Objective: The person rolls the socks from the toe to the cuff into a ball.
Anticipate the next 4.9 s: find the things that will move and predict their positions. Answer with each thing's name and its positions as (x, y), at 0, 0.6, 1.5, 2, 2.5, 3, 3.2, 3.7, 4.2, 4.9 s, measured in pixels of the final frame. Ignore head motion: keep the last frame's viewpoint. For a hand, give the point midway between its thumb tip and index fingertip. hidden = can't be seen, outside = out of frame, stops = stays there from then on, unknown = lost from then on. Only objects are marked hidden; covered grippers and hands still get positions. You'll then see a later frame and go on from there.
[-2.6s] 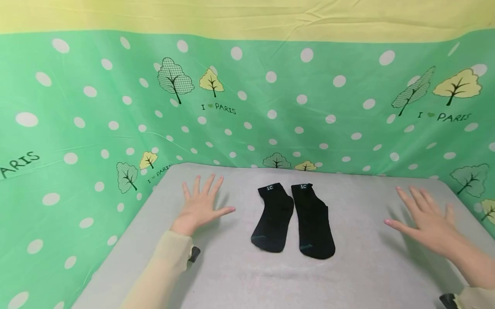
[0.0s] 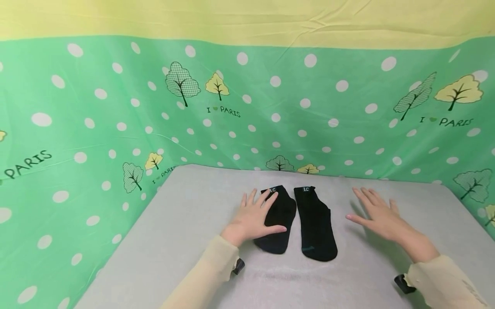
black ankle sock: (316, 223) (316, 223) (316, 223) (316, 223) (317, 225) (316, 223) (313, 220) (297, 215) (279, 218) (278, 221)
left hand: (279, 211) (295, 222) (306, 232) (304, 235) (304, 240) (305, 242) (302, 238) (282, 233) (261, 233) (259, 237)
right hand: (349, 201) (337, 200) (318, 190) (313, 189) (311, 192) (312, 185) (312, 181) (298, 177) (283, 182) (287, 188)

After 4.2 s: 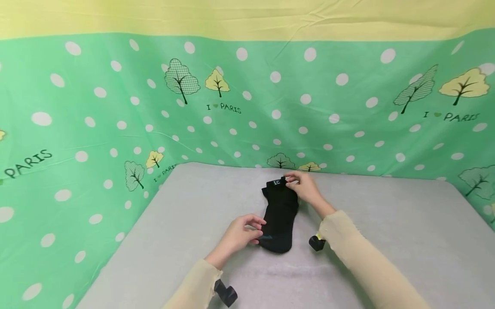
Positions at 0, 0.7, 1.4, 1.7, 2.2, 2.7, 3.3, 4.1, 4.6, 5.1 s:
black ankle sock: (266, 192) (266, 192) (276, 217) (277, 217) stops
left hand: (262, 231) (259, 234) (262, 238) (262, 240) (261, 243) (261, 243) (260, 235) (268, 226) stops
right hand: (284, 180) (288, 185) (288, 215) (281, 236) (280, 250) (279, 249) (279, 246) (287, 229) (289, 233) (292, 234)

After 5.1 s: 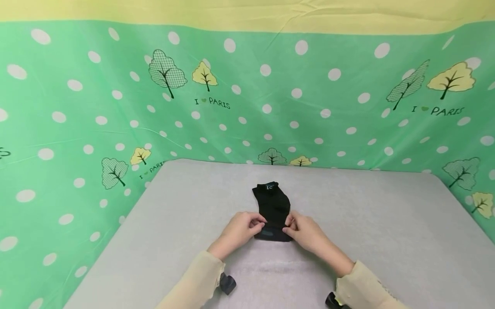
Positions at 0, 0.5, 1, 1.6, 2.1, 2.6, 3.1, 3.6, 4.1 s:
left hand: (262, 226) (258, 231) (260, 236) (257, 231) (258, 222) (258, 221) (258, 221) (256, 217) (256, 217)
right hand: (283, 231) (285, 235) (284, 237) (284, 233) (284, 226) (285, 224) (286, 221) stops

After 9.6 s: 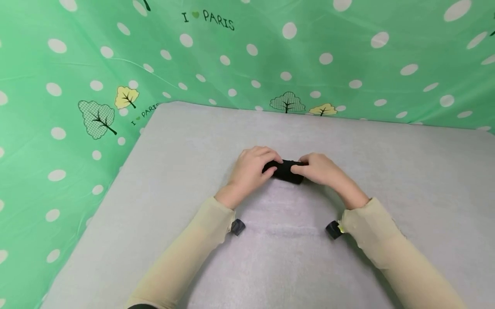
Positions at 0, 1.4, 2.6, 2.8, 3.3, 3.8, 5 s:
black ankle sock: (285, 171) (289, 168) (289, 170) (288, 169) (293, 173) (291, 171) (305, 190)
black ankle sock: (285, 171) (289, 168) (289, 170) (288, 169) (293, 173) (291, 171) (305, 190)
left hand: (276, 164) (287, 168) (286, 162) (285, 161) (287, 166) (291, 162) (304, 192)
right hand: (294, 172) (293, 163) (301, 172) (301, 174) (300, 168) (303, 170) (312, 171)

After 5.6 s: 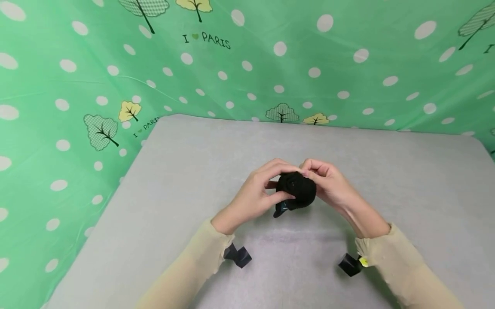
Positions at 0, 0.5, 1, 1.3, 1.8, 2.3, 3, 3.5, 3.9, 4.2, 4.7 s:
black ankle sock: (297, 189) (281, 171) (272, 158) (276, 158) (278, 156) (277, 158) (276, 163) (276, 165) (278, 164) (275, 160) (280, 161)
black ankle sock: (297, 189) (281, 170) (272, 156) (276, 156) (278, 155) (277, 156) (276, 161) (275, 163) (277, 163) (275, 160) (280, 161)
left hand: (298, 187) (279, 169) (259, 149) (261, 152) (267, 152) (266, 152) (273, 163) (275, 164) (277, 163) (273, 159) (275, 163)
right hand: (299, 175) (292, 184) (289, 187) (302, 167) (293, 178) (291, 183) (290, 178) (291, 177) (292, 172) (286, 175) (293, 172)

